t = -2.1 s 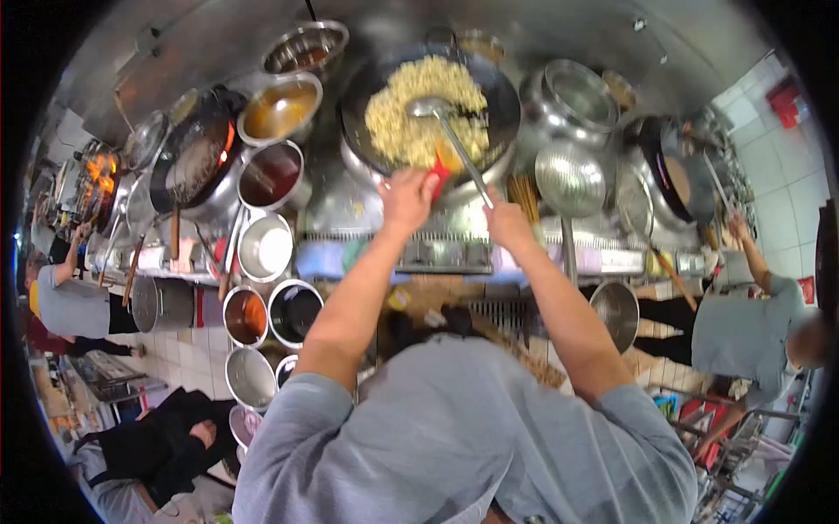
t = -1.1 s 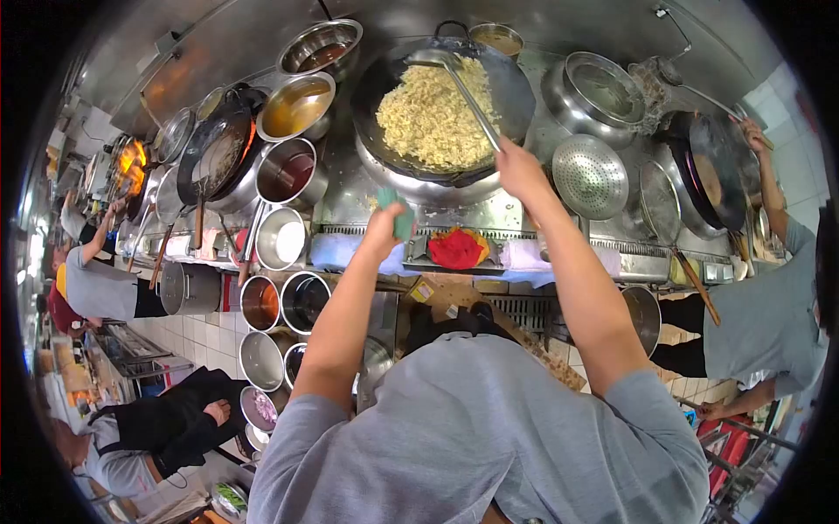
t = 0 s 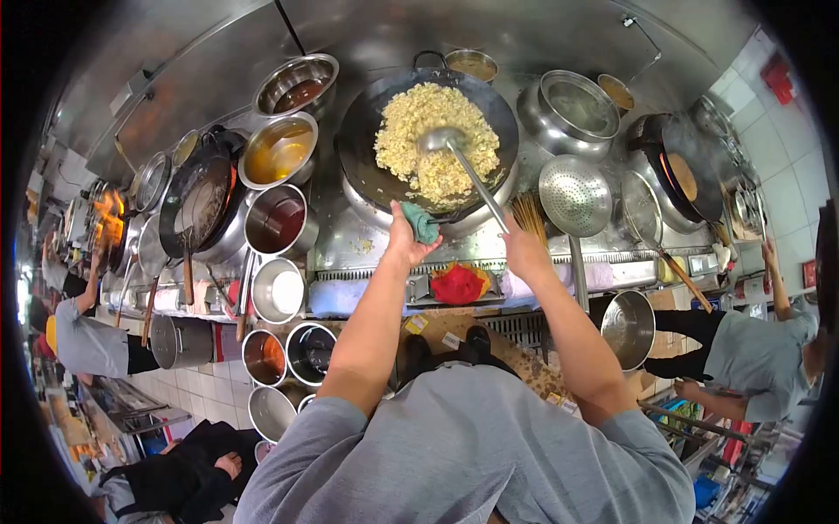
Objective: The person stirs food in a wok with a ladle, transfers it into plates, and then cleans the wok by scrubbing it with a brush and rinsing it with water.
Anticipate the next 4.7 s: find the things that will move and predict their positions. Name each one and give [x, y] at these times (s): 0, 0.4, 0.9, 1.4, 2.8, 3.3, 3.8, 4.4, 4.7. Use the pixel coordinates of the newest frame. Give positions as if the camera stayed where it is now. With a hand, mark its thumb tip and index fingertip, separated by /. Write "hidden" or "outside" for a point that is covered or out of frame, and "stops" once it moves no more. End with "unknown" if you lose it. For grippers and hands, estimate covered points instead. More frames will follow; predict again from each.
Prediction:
black wok: [427, 144] [423, 142] [427, 142] [426, 192] [459, 178] [434, 180] [424, 185] [428, 183] [448, 180]
long metal ladle with wooden grip: [472, 173] [450, 159] [476, 220] [461, 187] [534, 217] [496, 260] [478, 270] [484, 272] [493, 279]
green cloth: [419, 223] [420, 219] [429, 225] [434, 291] [450, 262] [451, 278] [435, 279] [434, 280] [443, 283]
fried rice: [437, 139] [431, 137] [429, 138] [423, 134] [465, 178] [436, 196] [428, 197] [435, 196] [445, 194]
left hand: [397, 197]/[429, 207] [428, 204]/[430, 207] [436, 213]/[437, 216] [443, 273]/[446, 270] [459, 252]/[458, 252] [464, 269]/[467, 270] [446, 268]/[445, 269] [444, 269]/[443, 269] [446, 259]/[453, 270]
right hand: [506, 230]/[508, 209] [469, 206]/[472, 191] [545, 293]/[538, 256] [516, 256]/[516, 224] [555, 231]/[562, 234] [514, 273]/[509, 261] [505, 302]/[483, 298] [504, 309]/[488, 304] [507, 310]/[493, 308]

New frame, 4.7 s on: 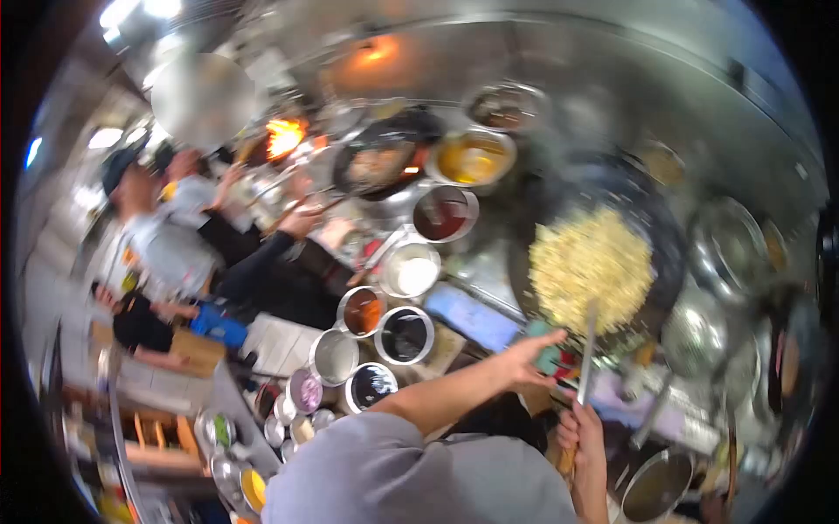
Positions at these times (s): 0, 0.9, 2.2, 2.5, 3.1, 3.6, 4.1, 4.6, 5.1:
black wok: [598, 262] [634, 332] outside outside outside outside outside outside outside
long metal ladle with wooden grip: [586, 367] [570, 472] outside outside outside outside outside outside outside
green cloth: [545, 347] [502, 353] outside outside [558, 519] outside outside outside outside
fried rice: [590, 272] [626, 339] outside outside outside outside outside outside outside
left hand: [560, 329]/[560, 342] [520, 358]/[518, 361] outside outside outside outside outside outside outside
right hand: [579, 400]/[570, 391] [530, 506]/[535, 486] outside outside outside outside outside outside outside

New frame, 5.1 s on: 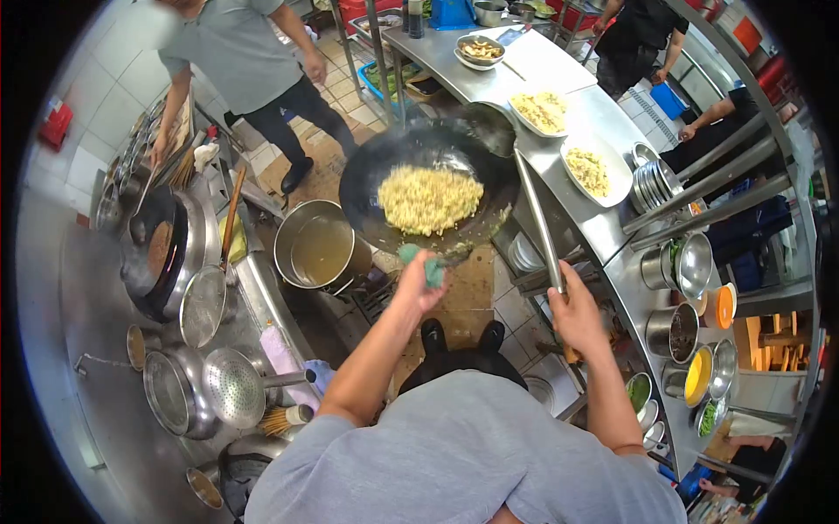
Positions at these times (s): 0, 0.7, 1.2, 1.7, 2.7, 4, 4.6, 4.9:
black wok: [430, 190] [448, 261] [495, 233] [462, 238] [430, 223] [429, 251] [476, 82] [505, 46]
long metal ladle with wooden grip: [532, 203] [502, 320] [644, 243] [625, 196] [534, 265] [562, 157] [544, 179] [531, 69]
green cloth: [425, 265] [418, 331] [439, 312] [418, 308] [425, 305] [391, 322] [446, 169] [482, 127]
fried rice: [429, 199] [457, 255] [496, 221] [467, 234] [427, 197] [596, 169] stops
left hand: [430, 248]/[434, 255] [432, 318]/[431, 324] [452, 302]/[454, 308] [429, 297]/[433, 303] [432, 296]/[433, 299] [403, 312]/[404, 314] [456, 160]/[456, 164] [495, 130]/[492, 124]
right hand: [552, 289]/[560, 264] [529, 362]/[517, 358] [647, 308]/[639, 293] [593, 267]/[602, 258] [540, 323]/[547, 305] [550, 207]/[567, 198] [542, 252]/[538, 242] [533, 112]/[528, 106]

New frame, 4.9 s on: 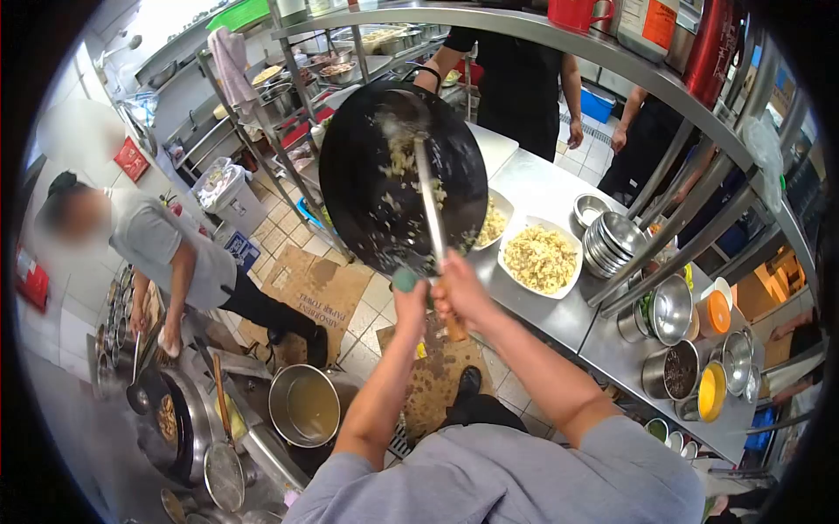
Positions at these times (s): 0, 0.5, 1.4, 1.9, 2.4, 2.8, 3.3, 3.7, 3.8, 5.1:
black wok: [402, 178] [384, 153] [407, 137] [398, 127] [406, 113] [400, 121] [399, 112] [386, 163] [380, 189] outside
long metal ladle with wooden grip: [430, 210] [446, 171] [464, 230] [472, 233] [485, 228] [480, 237] [485, 232] [494, 197] [470, 200] outside
green cloth: [408, 279] [380, 252] [364, 220] [370, 217] [399, 202] [362, 209] [391, 196] [348, 253] [346, 287] outside
left hand: [421, 278]/[416, 271] [386, 237]/[386, 237] [365, 208]/[368, 211] [374, 206]/[373, 201] [404, 191]/[402, 187] [368, 199]/[368, 196] [400, 185]/[396, 182] [354, 236]/[357, 238] [349, 271]/[354, 274] outside
right hand: [445, 263]/[441, 251] [476, 237]/[480, 220] [530, 287]/[527, 265] [513, 289]/[513, 269] [511, 297]/[519, 281] [522, 294]/[524, 275] [512, 302]/[521, 284] [531, 301]/[538, 280] [524, 296]/[530, 271] outside

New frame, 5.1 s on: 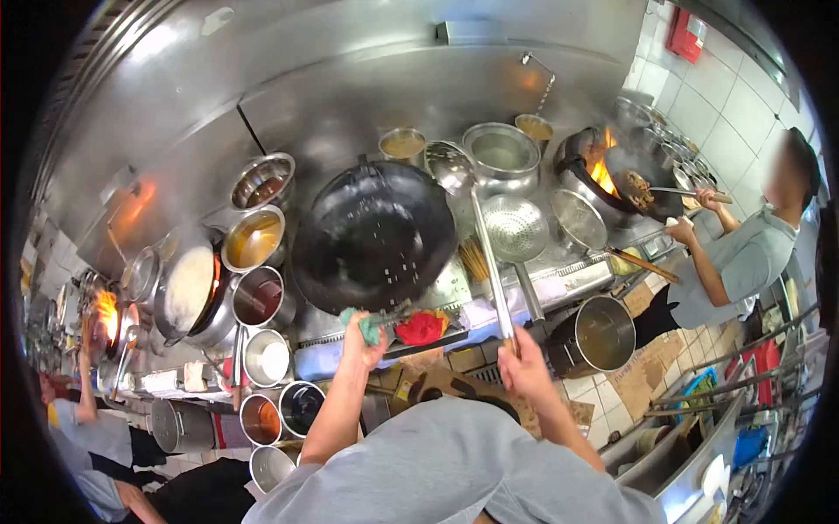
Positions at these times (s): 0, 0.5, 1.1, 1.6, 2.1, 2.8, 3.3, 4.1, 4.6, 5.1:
black wok: [375, 240] [374, 216] [377, 214] [377, 214] [377, 214] [371, 213] [357, 220] [378, 212] stops
long metal ladle with wooden grip: [484, 242] [455, 165] [411, 138] [467, 120] [517, 155] [480, 178] [463, 243] [520, 151] [514, 153] [488, 209]
green cloth: [361, 325] [376, 278] [419, 458] [417, 319] [427, 317] [416, 323] stops
left hand: [366, 308]/[370, 315] [373, 261]/[381, 268] [408, 438]/[411, 442] [425, 327]/[398, 307] [426, 315]/[412, 289] [401, 264]/[395, 271] [374, 363]/[372, 359] [408, 266]/[400, 272] [407, 262]/[400, 268] [377, 313]/[368, 304]
right hand: [501, 348]/[500, 329] [493, 225]/[492, 199] [415, 126]/[416, 127] [480, 151]/[480, 148] [524, 152]/[530, 153] [516, 178]/[501, 179] [526, 252]/[507, 255] [527, 185]/[530, 178] [534, 143]/[535, 145] [540, 211]/[518, 220]

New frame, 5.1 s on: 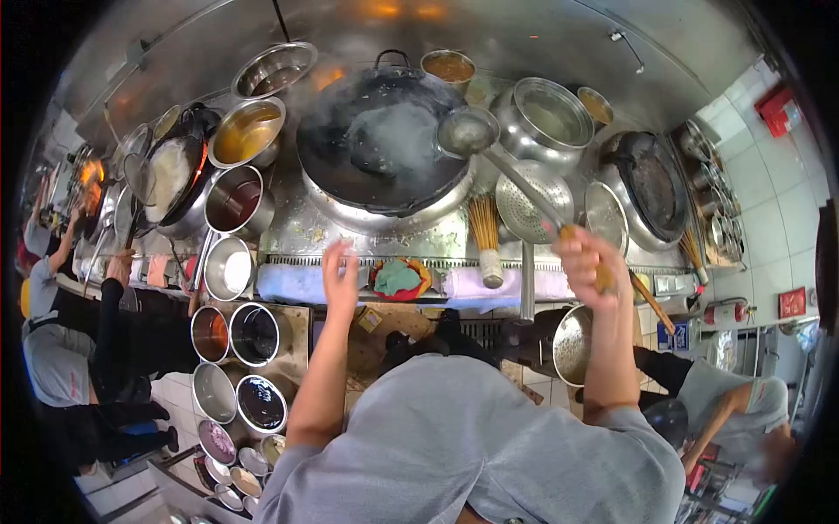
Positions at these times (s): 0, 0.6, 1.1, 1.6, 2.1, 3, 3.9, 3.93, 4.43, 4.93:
long metal ladle with wooden grip: [527, 190] [566, 133] [578, 120] [530, 178] [393, 186] [366, 159] [345, 101] [349, 101] [328, 108] [343, 157]
bamboo wok brush: [486, 240] [486, 240] [486, 240] [486, 240] [486, 240] [490, 141] [420, 123] [417, 133] [408, 102] [431, 87]
left hand: [355, 255]/[348, 241] [357, 381]/[353, 384] [400, 208]/[394, 206] [399, 223]/[394, 205] [407, 275]/[397, 232] [349, 176]/[347, 193] [337, 62]/[325, 80] [337, 55]/[326, 72] [277, 76]/[272, 92] [299, 182]/[302, 188]
right hand: [588, 222]/[558, 220] [560, 149]/[554, 149] [624, 123]/[585, 119] [585, 206]/[559, 205] [403, 214]/[395, 217] [521, 184]/[527, 157] [459, 127]/[460, 127] [457, 129]/[458, 129] [435, 116]/[433, 115] [454, 98]/[457, 99]

